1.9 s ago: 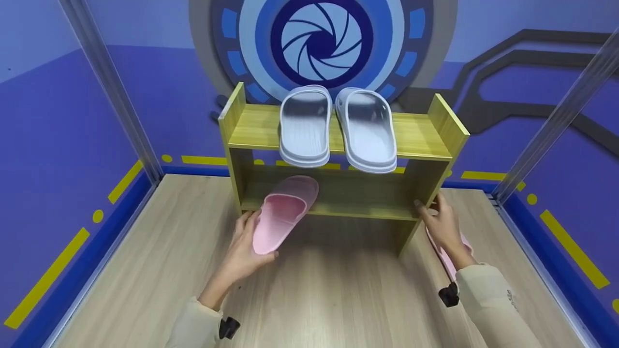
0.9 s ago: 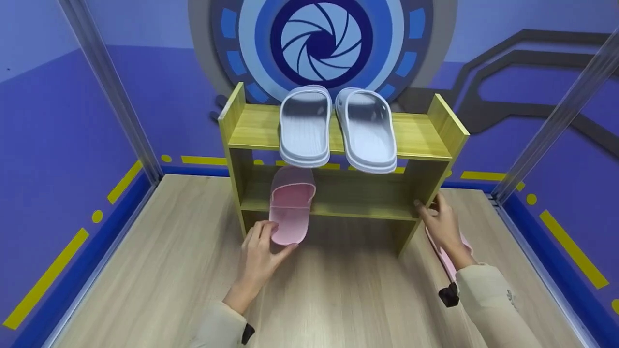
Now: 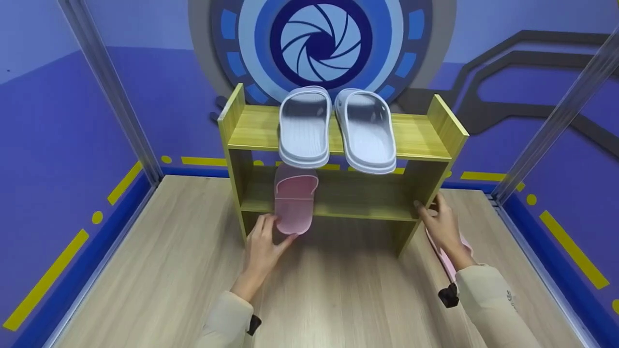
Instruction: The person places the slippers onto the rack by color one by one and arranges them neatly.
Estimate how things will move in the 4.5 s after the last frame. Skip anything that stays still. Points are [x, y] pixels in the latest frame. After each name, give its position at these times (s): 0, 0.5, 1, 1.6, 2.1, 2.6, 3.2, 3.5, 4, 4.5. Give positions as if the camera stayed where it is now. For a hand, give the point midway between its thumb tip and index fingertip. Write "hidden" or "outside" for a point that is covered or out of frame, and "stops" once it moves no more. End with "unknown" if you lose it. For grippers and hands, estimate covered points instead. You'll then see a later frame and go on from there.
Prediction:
pink slipper: [448, 260] [448, 260] [448, 260] [448, 260] [448, 260] [453, 255] [450, 247] [451, 246] [453, 247] [453, 255]
left hand: [293, 230] [273, 213] [245, 186] stops
right hand: [423, 201] [423, 200] [423, 200] [423, 201] [459, 215] [467, 260] [461, 265] [462, 263] [471, 260] [472, 263]

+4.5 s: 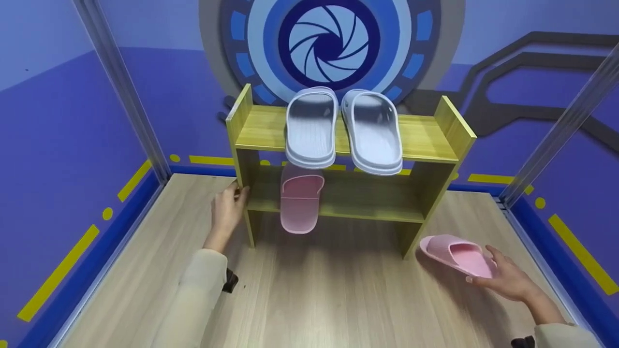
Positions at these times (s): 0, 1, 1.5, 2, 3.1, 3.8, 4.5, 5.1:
pink slipper: [458, 257] [419, 268] [399, 238] [394, 222] [389, 210] [390, 214] [386, 211] [385, 208]
right hand: [478, 265] [442, 273] [423, 251] [417, 240] [406, 229] [406, 236] [400, 232] [398, 231]

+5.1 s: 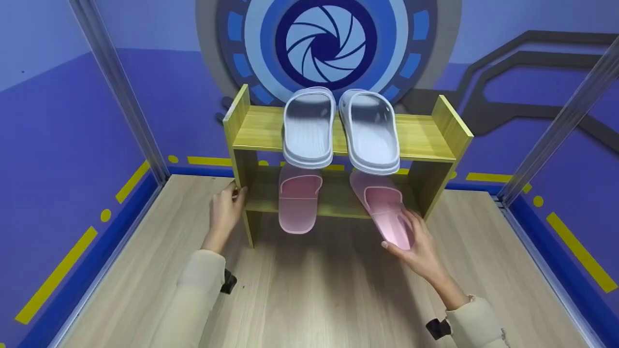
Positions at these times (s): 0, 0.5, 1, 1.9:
pink slipper: [383, 208] [383, 209] [366, 205] [358, 200]
right hand: [397, 230] [405, 239] [385, 238] [372, 233]

